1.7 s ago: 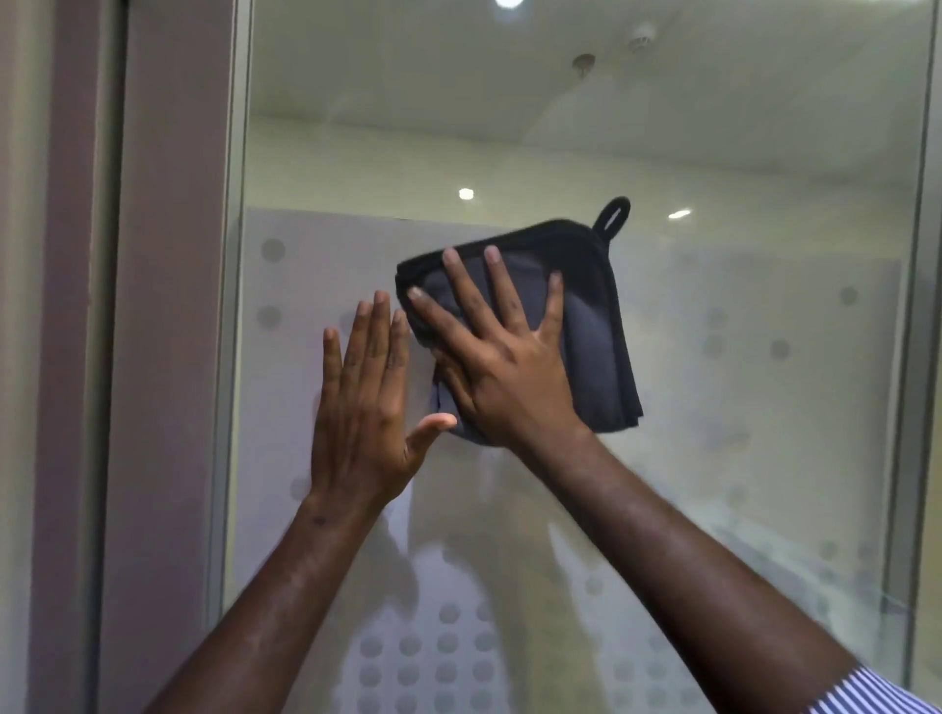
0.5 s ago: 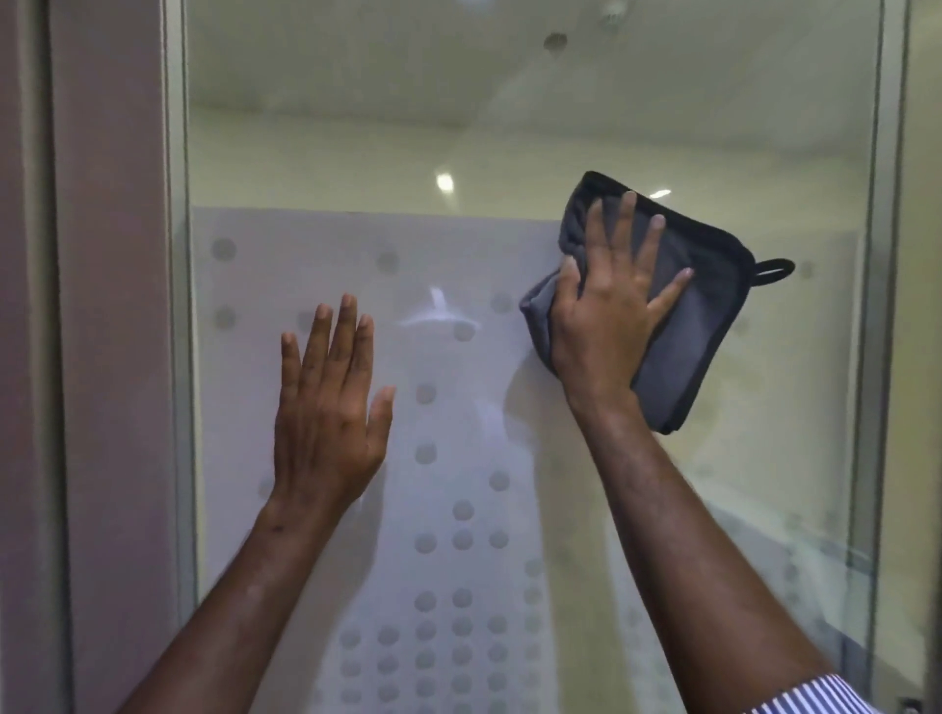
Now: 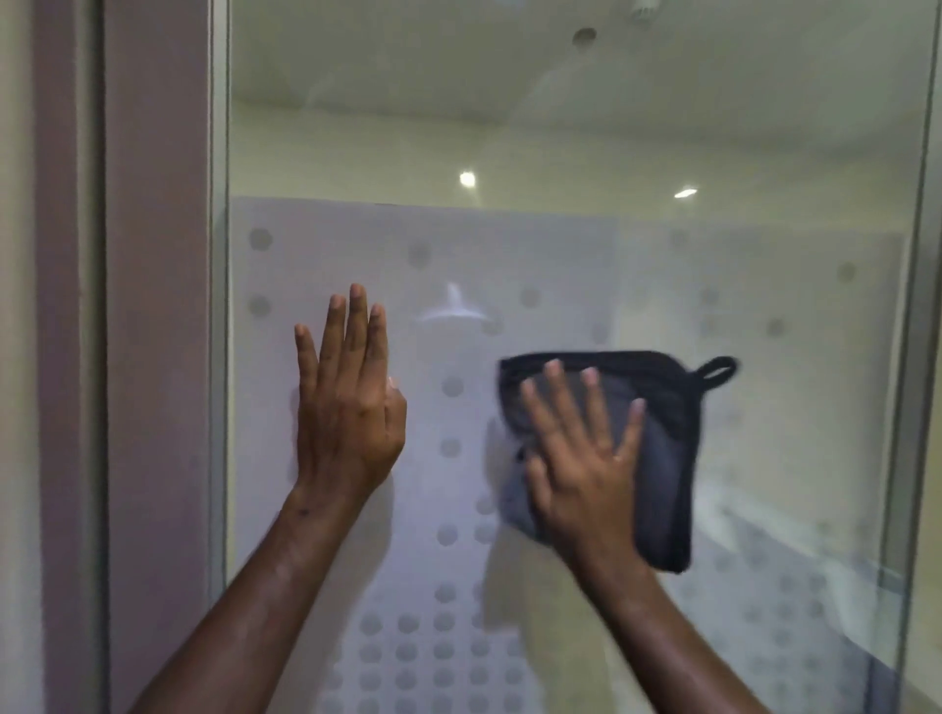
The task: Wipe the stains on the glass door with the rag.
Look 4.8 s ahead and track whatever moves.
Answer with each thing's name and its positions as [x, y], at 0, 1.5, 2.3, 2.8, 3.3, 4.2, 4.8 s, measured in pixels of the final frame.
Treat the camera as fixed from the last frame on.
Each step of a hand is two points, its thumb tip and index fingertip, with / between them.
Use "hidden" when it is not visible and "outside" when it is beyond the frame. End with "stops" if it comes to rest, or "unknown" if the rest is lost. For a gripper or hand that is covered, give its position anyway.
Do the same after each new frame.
dark grey rag: [606, 453] [689, 357] [579, 342] [657, 397] [869, 412] [782, 475] [492, 570]
left hand: [379, 377]/[365, 304] [393, 379]/[369, 308] [409, 384]/[370, 311] [425, 409]/[382, 338] [425, 419]/[379, 347] [428, 474]/[387, 393] [434, 488]/[394, 396]
right hand: [530, 446]/[532, 381] [613, 316]/[643, 260] [494, 334]/[499, 262] [575, 384]/[581, 321] [810, 365]/[854, 324] [707, 445]/[741, 392] [417, 587]/[404, 523]

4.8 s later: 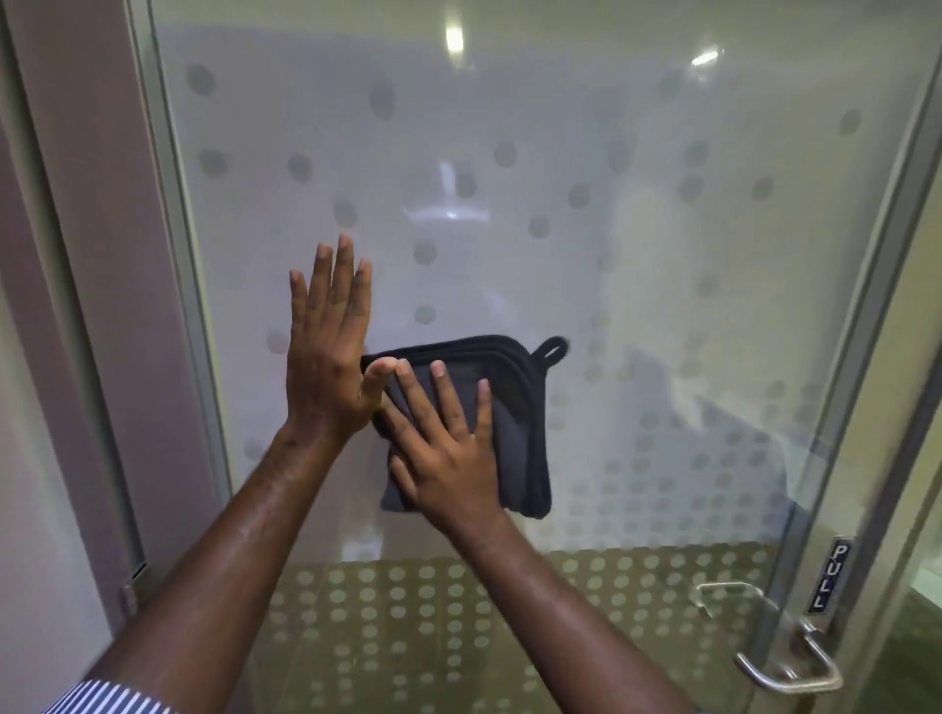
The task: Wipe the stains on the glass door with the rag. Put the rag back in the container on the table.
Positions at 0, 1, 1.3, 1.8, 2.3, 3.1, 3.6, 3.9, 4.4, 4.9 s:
dark grey rag: [465, 424] [469, 291] [636, 194] [693, 381] [588, 385] [490, 542] [489, 568] [497, 582] [492, 540] [511, 535]
left hand: [403, 342]/[364, 260] [407, 339]/[361, 261] [402, 342]/[359, 265] [395, 324]/[352, 258] [524, 378]/[492, 348] [491, 413]/[486, 421] [395, 517]/[460, 559] [445, 565]/[449, 554] [416, 499]/[432, 484] [387, 469]/[405, 488]
right hand: [397, 440]/[382, 383] [396, 295]/[384, 219] [556, 178]/[577, 95] [669, 331]/[720, 306] [579, 322]/[618, 297] [503, 500]/[484, 455] [517, 533]/[479, 509] [534, 532]/[499, 533] [571, 512]/[555, 507] [623, 501]/[622, 513]

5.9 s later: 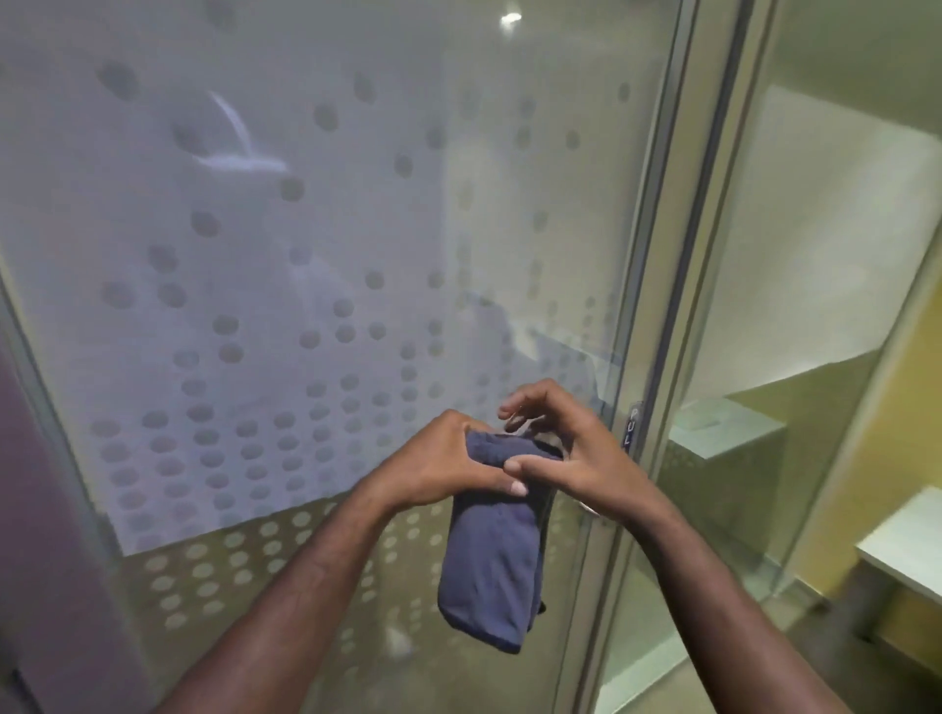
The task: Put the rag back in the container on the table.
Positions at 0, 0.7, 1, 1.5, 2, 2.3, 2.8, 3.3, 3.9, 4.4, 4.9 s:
dark grey rag: [497, 542] [753, 461] [841, 465] outside outside outside outside outside outside outside outside
left hand: [526, 491]/[507, 478] [712, 402]/[701, 405] [785, 419]/[769, 420] [895, 464]/[893, 468] [933, 441]/[924, 445] outside outside outside outside outside outside
right hand: [509, 457]/[507, 410] [905, 476]/[794, 468] [895, 499]/[885, 475] outside outside outside outside outside outside outside outside

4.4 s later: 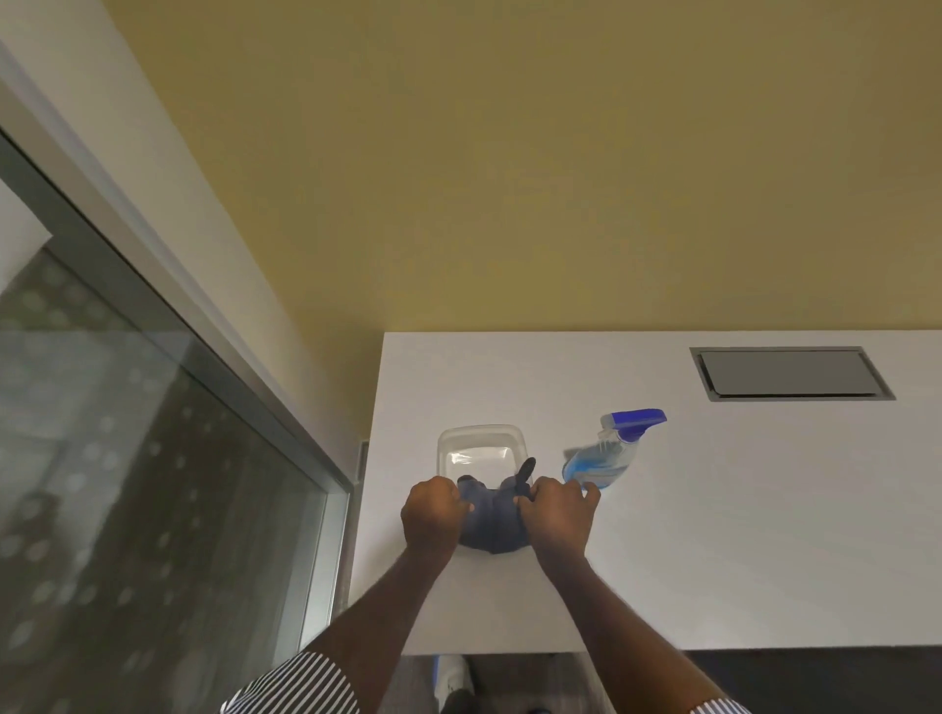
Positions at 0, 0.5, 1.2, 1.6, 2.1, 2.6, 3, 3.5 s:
spray bottle with blue nozzle: [606, 455] [606, 455] [606, 455] [608, 452] [611, 450] [560, 387] [496, 412] [486, 435]
left hand: [469, 497]/[449, 497] [459, 504]/[454, 504] [528, 484]/[508, 459] [620, 484]/[606, 438] [623, 460]/[602, 445] [574, 401]/[551, 372] [505, 416]/[494, 398] [492, 435]/[477, 420]
right hand: [523, 490]/[537, 493] [515, 498]/[531, 490] [595, 481]/[599, 483] [624, 454]/[634, 407] [616, 426]/[612, 415] [564, 357]/[565, 337] [489, 378]/[493, 363] [479, 407]/[479, 394]

